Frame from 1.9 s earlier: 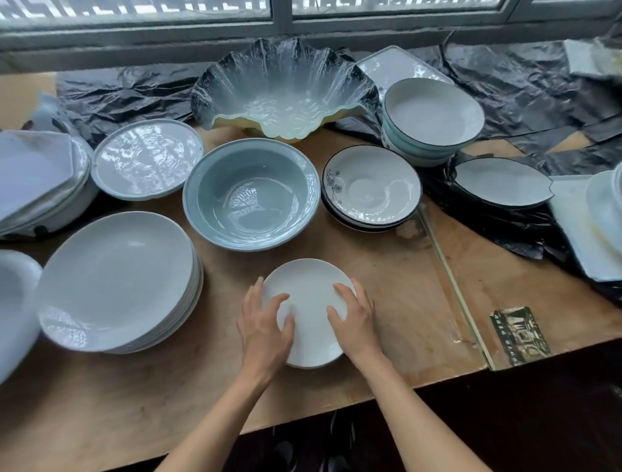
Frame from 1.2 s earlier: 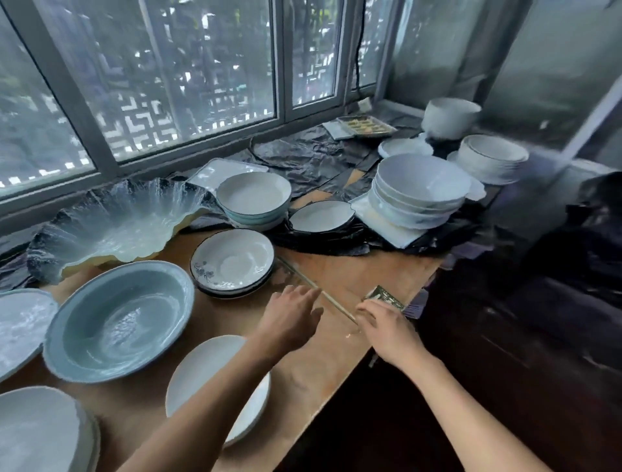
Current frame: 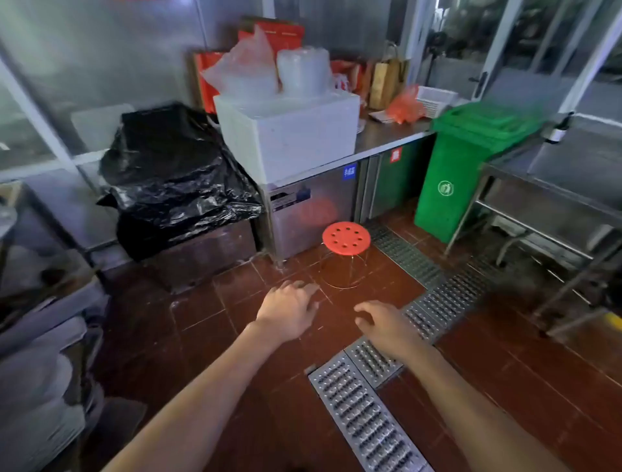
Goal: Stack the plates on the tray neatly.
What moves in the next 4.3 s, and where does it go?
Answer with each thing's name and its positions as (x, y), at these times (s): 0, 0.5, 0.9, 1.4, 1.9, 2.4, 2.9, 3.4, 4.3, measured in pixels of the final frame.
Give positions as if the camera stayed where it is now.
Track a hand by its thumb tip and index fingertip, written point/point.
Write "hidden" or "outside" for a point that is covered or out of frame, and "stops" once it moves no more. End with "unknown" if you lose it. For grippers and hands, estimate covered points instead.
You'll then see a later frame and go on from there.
left hand: (316, 302)/(317, 283) (451, 287)/(458, 279) (567, 280)/(570, 271) outside outside outside outside outside outside
right hand: (356, 320)/(354, 308) (485, 318)/(481, 312) (608, 318)/(601, 321) outside outside outside outside outside outside

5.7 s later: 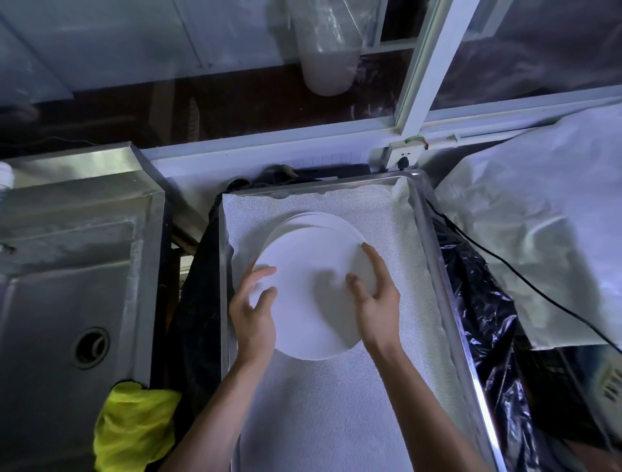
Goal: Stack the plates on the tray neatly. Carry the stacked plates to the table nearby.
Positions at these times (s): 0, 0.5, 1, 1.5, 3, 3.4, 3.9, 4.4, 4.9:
small stack of white plates: (311, 293) (315, 306) (315, 330) (311, 451) hidden hidden hidden hidden hidden
left hand: (275, 293)/(279, 274) (276, 307)/(280, 286) (282, 314)/(273, 283) (276, 419)/(275, 367) unknown
right hand: (351, 278)/(363, 244) (353, 292)/(368, 256) (351, 316)/(365, 281) (359, 471)/(370, 438) unknown

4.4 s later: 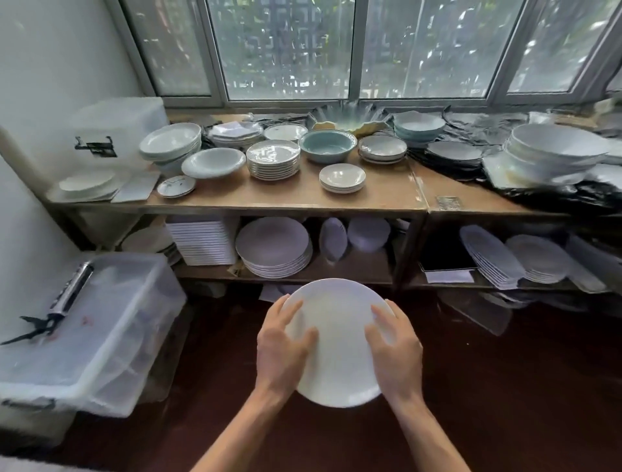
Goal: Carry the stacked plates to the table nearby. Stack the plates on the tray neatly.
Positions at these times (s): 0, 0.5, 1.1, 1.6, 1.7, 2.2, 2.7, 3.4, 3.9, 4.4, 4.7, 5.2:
small stack of white plates: (337, 342) (351, 258) (354, 199) (354, 173) (353, 172) (344, 180) (344, 181) (343, 183) (341, 181) (341, 181) (341, 181) hidden
left hand: (314, 332)/(305, 299) (333, 243)/(327, 225) (342, 184)/(339, 171) (345, 160)/(341, 150) (343, 159)/(340, 150) (333, 168)/(331, 160) (333, 170)/(333, 164) (333, 170)/(333, 165) (359, 163)/(364, 161) (420, 200)/(426, 204) (466, 253)/(478, 258) (570, 393)/(596, 412)
right hand: (370, 326)/(376, 303) (373, 240)/(378, 229) (372, 183)/(376, 177) (369, 159)/(371, 153) (367, 158)/(369, 153) (356, 168)/(358, 163) (357, 170)/(358, 164) (356, 173)/(357, 167) (373, 173)/(377, 170) (428, 224)/(436, 224) (469, 282)/(477, 286) (549, 442)/(572, 459)

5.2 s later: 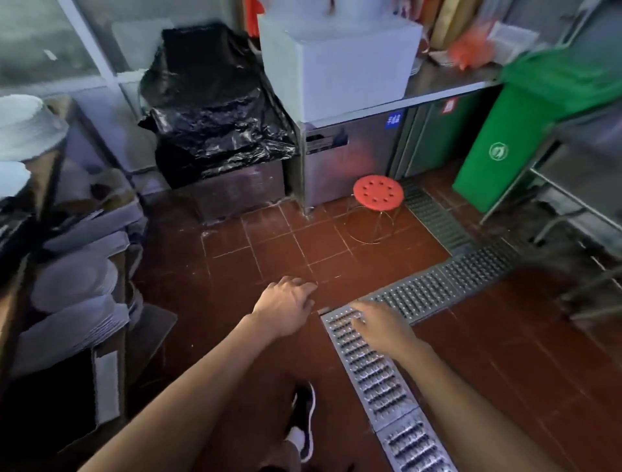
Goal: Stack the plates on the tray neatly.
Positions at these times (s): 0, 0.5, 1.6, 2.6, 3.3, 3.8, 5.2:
left hand: (312, 299)/(315, 283) (413, 241)/(421, 234) outside outside outside outside outside
right hand: (354, 317)/(351, 302) (451, 269)/(454, 258) outside outside outside outside outside

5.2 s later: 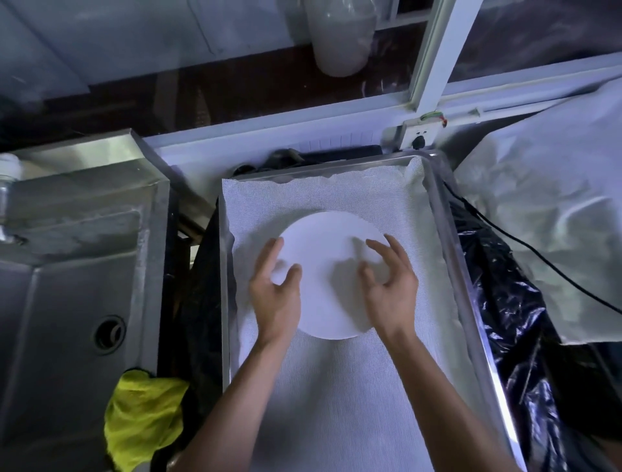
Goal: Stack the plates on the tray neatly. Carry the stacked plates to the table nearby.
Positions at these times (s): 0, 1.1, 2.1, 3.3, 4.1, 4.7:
small stack of white plates: (331, 274) outside hidden hidden hidden hidden
left hand: (295, 267)/(284, 240) outside unknown
right hand: (365, 266)/(366, 242) outside unknown

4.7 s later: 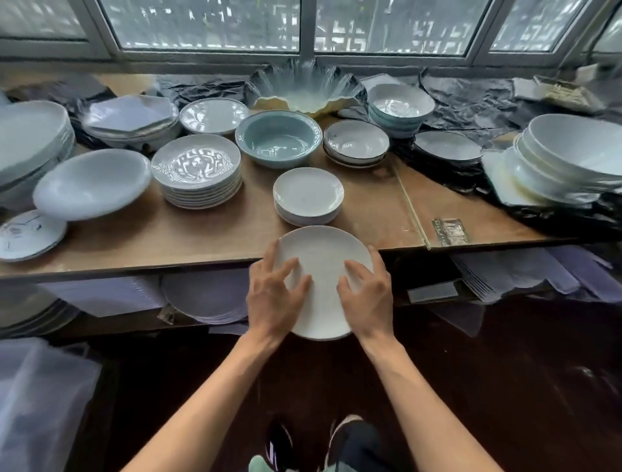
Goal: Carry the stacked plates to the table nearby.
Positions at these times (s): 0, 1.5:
small stack of white plates: (320, 282) (311, 188)
left hand: (308, 277)/(301, 262) (298, 189)/(294, 176)
right hand: (344, 280)/(345, 265) (328, 187)/(326, 179)

